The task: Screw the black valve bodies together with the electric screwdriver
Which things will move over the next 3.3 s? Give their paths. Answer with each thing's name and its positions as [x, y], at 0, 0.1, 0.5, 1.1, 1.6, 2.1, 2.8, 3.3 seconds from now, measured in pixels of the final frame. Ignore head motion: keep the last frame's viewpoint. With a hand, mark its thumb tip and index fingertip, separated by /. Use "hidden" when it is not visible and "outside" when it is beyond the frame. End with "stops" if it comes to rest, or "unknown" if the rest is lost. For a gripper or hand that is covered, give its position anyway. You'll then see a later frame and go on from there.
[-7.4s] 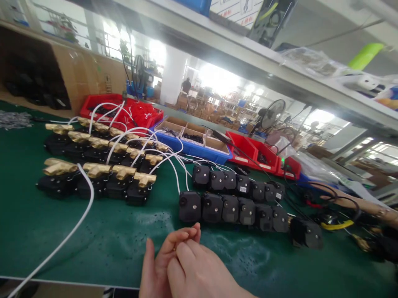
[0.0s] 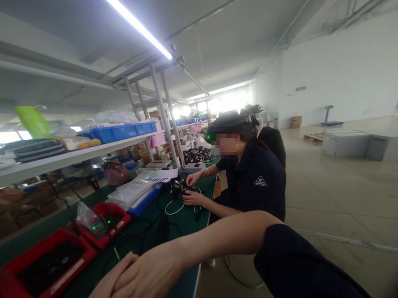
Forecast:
black electric screwdriver: hidden hidden outside outside outside outside [94, 295] outside
right hand: outside outside outside outside/[159, 272] outside/[142, 260] [161, 267]/[143, 277] [85, 289]/[94, 282] outside

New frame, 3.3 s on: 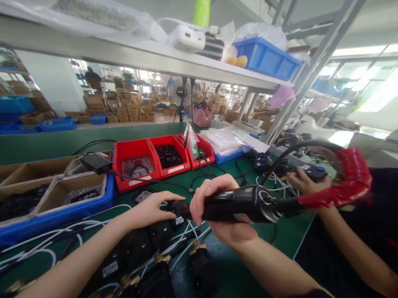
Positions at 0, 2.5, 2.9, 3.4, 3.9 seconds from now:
black electric screwdriver: [229, 206] [190, 293] [172, 287] [169, 286] [165, 288]
left hand: [177, 217]/[184, 200] [153, 244]/[166, 216] stops
right hand: [255, 254]/[209, 193] outside/[159, 284] outside/[154, 279] outside/[152, 278] outside/[147, 284]

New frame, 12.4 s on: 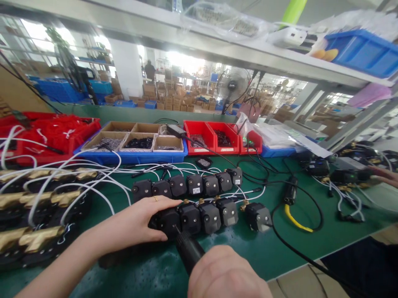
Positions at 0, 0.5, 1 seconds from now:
left hand: [166, 238]/[184, 202] [162, 233]/[180, 210] [162, 232]/[180, 210]

